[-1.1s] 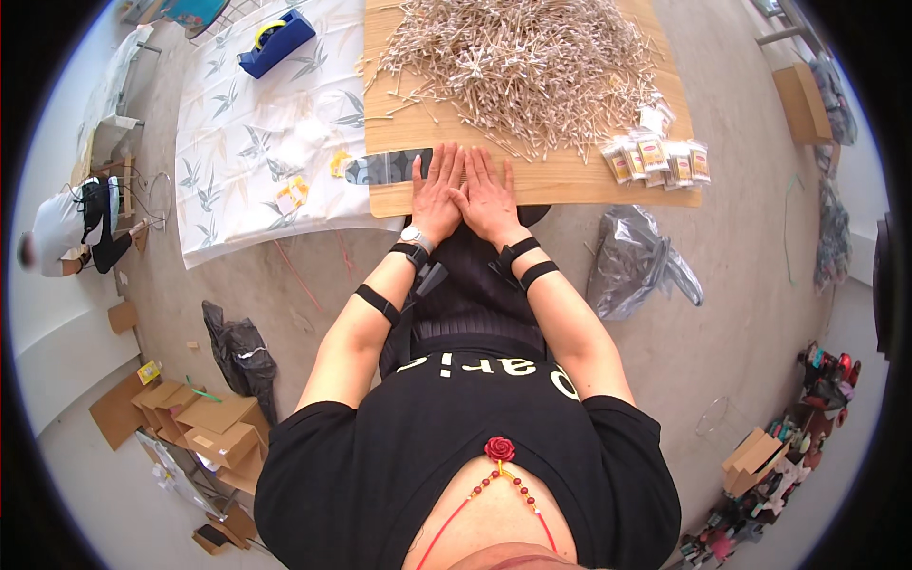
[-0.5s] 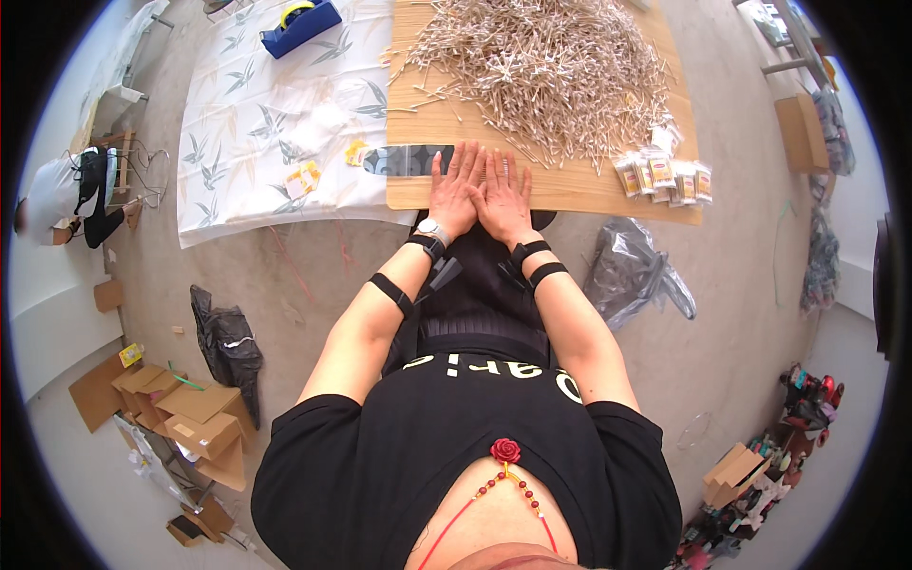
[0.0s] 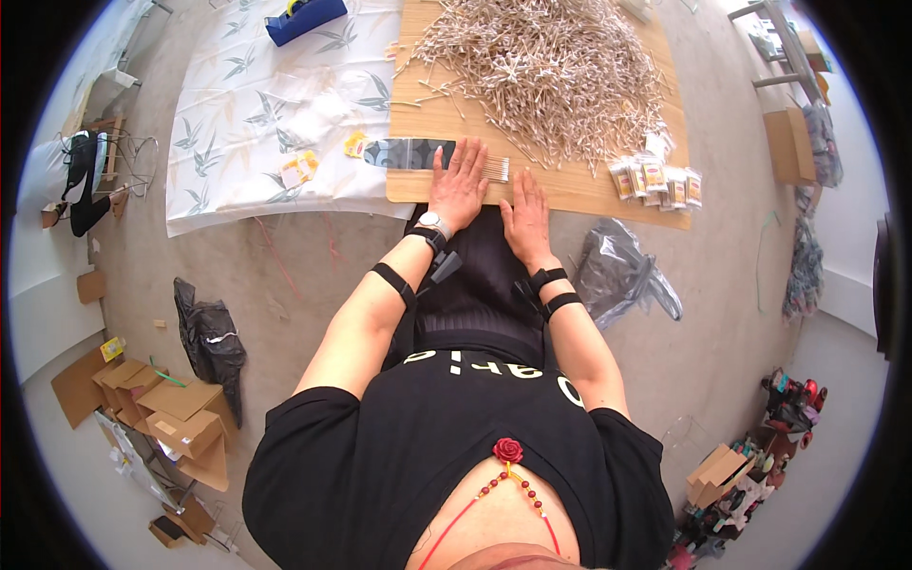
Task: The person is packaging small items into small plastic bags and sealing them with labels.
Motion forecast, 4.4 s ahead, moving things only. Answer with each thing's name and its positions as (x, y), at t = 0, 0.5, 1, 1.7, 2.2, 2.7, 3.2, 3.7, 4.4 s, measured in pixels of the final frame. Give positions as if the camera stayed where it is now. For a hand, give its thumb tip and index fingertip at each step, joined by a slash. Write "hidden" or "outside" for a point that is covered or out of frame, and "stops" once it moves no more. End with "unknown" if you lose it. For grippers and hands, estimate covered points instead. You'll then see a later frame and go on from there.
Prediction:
right hand: (499, 202)/(517, 172) (491, 208)/(504, 178) (488, 209)/(502, 178) (491, 207)/(506, 176) (468, 188)/(493, 153) (464, 186)/(491, 152) (463, 182)/(490, 149) (462, 185)/(489, 150) (468, 189)/(496, 153)

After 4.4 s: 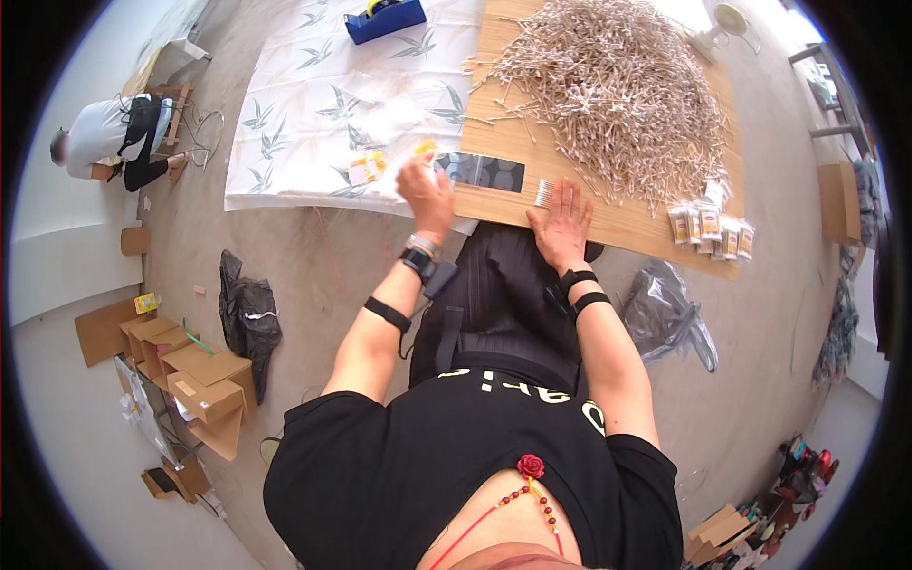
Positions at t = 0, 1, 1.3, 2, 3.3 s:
small yellow and white label: hidden (387, 160) (381, 162) (531, 187) (531, 189)
left hand: (445, 175)/(431, 156) (402, 158)/(396, 163) (392, 158)/(384, 162) (525, 188)/(522, 191) (528, 188)/(523, 193)

